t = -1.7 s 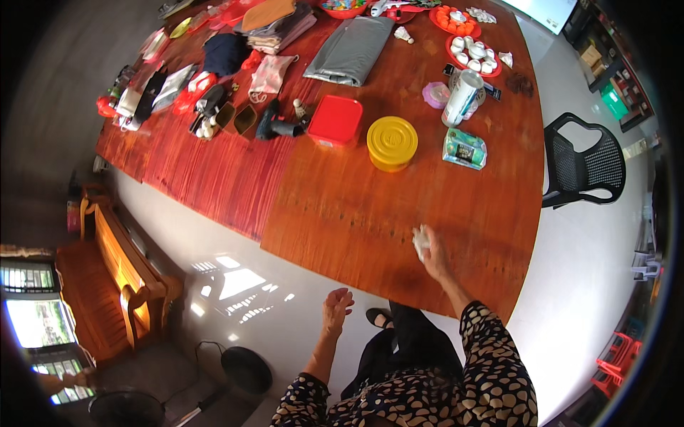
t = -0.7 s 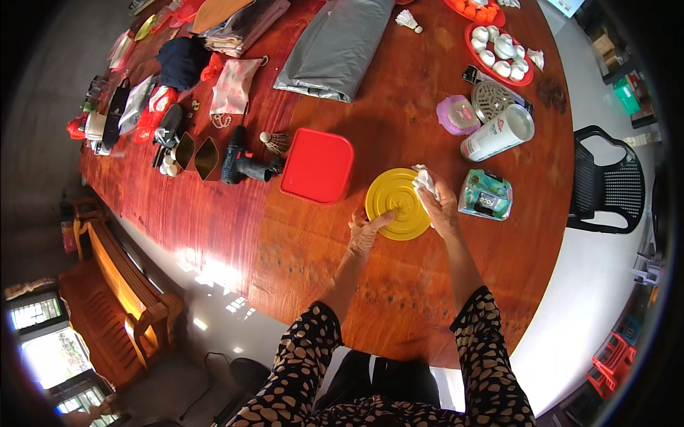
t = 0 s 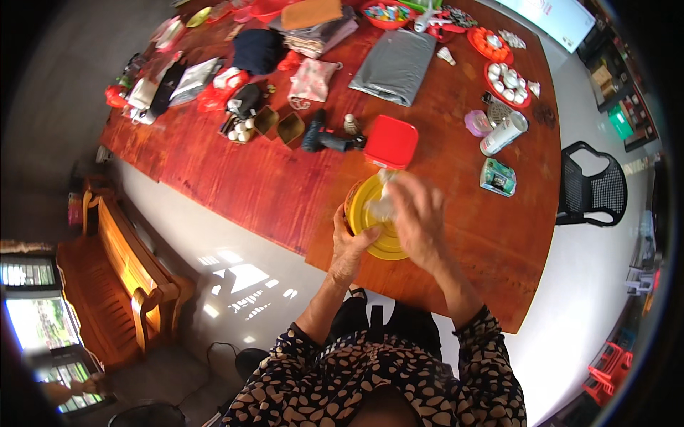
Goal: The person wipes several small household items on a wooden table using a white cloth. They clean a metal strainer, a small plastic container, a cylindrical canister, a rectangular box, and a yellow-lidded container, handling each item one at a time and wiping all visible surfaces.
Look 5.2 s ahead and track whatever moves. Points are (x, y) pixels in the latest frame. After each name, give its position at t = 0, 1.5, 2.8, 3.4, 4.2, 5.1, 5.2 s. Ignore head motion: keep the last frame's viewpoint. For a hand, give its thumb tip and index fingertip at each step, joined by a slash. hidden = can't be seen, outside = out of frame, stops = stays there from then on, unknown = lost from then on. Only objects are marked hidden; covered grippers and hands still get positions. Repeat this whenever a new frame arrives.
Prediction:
round gold container with yellow lid: (382, 213) (319, 244) (302, 257) (325, 276) (317, 256) (323, 273) (330, 293)
white cloth: (384, 199) (281, 237) (301, 196) (299, 259) (310, 321) (328, 305) (332, 282)
left hand: (377, 228)/(354, 201) (306, 247)/(299, 209) (274, 269)/(275, 226) (297, 282)/(296, 235) (269, 267)/(311, 236) (269, 261)/(313, 234) (272, 270)/(318, 246)
right hand: (403, 211)/(394, 181) (318, 245)/(283, 225) (324, 199)/(307, 169) (314, 251)/(294, 231) (321, 318)/(321, 303) (338, 304)/(327, 278) (332, 293)/(325, 266)

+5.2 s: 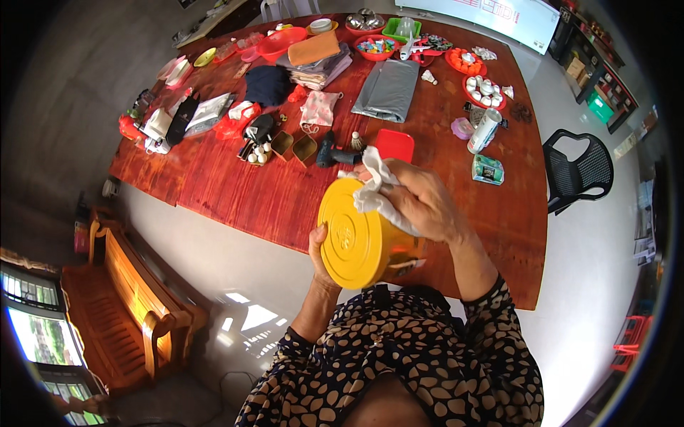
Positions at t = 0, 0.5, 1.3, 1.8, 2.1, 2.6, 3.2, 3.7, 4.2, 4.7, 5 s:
round gold container with yellow lid: (368, 234) (358, 236) (380, 253) (357, 199) (396, 214) (420, 267) (462, 256) (485, 235) (490, 248) (422, 187) (422, 176)
white cloth: (377, 190) (376, 189) (372, 181) (413, 179) (438, 169) (436, 219) (516, 250) (540, 218) (526, 202) (457, 228) (459, 212)
left hand: (316, 226)/(352, 206) (309, 224)/(339, 202) (336, 238)/(363, 211) (320, 209)/(335, 190) (324, 215)/(343, 188) (414, 244)/(421, 211) (448, 229)/(463, 226) (459, 218)/(473, 203) (447, 219)/(474, 211) (372, 171)/(406, 162) (382, 167)/(420, 166)
right hand: (378, 197)/(371, 181) (383, 192)/(374, 180) (384, 180)/(374, 178) (394, 199)/(404, 164) (420, 200)/(421, 164) (445, 235)/(439, 213) (514, 264)/(516, 244) (539, 226)/(529, 205) (523, 215)/(502, 193) (473, 208)/(459, 194) (465, 217)/(474, 195)

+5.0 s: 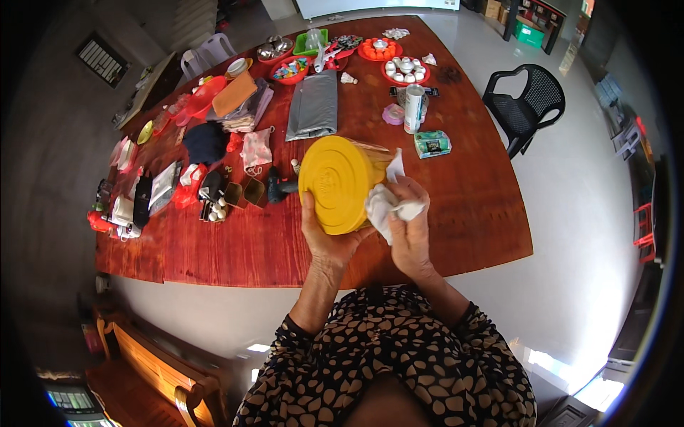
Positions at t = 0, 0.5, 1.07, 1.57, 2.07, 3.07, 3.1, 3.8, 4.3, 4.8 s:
round gold container with yellow lid: (344, 185) (364, 197) (352, 183) (358, 200) (375, 206) (386, 208) (385, 211) (362, 206) (359, 201) (342, 187)
white cloth: (387, 205) (374, 143) (380, 200) (392, 196) (377, 190) (413, 183) (410, 185) (331, 236) (371, 171) (351, 205)
left hand: (301, 193)/(341, 175) (319, 199)/(356, 185) (318, 197)/(353, 177) (323, 204)/(356, 190) (347, 203)/(340, 189) (337, 203)/(342, 206) (337, 203)/(345, 206) (322, 219)/(338, 208) (322, 213)/(336, 209) (298, 212)/(328, 186)
right hand: (396, 207)/(397, 183) (382, 152)/(376, 144) (388, 194)/(383, 170) (404, 196)/(397, 175) (389, 189)/(382, 168) (412, 189)/(406, 164) (410, 188)/(403, 165) (352, 247)/(333, 225) (381, 173)/(378, 160) (359, 222)/(357, 187)

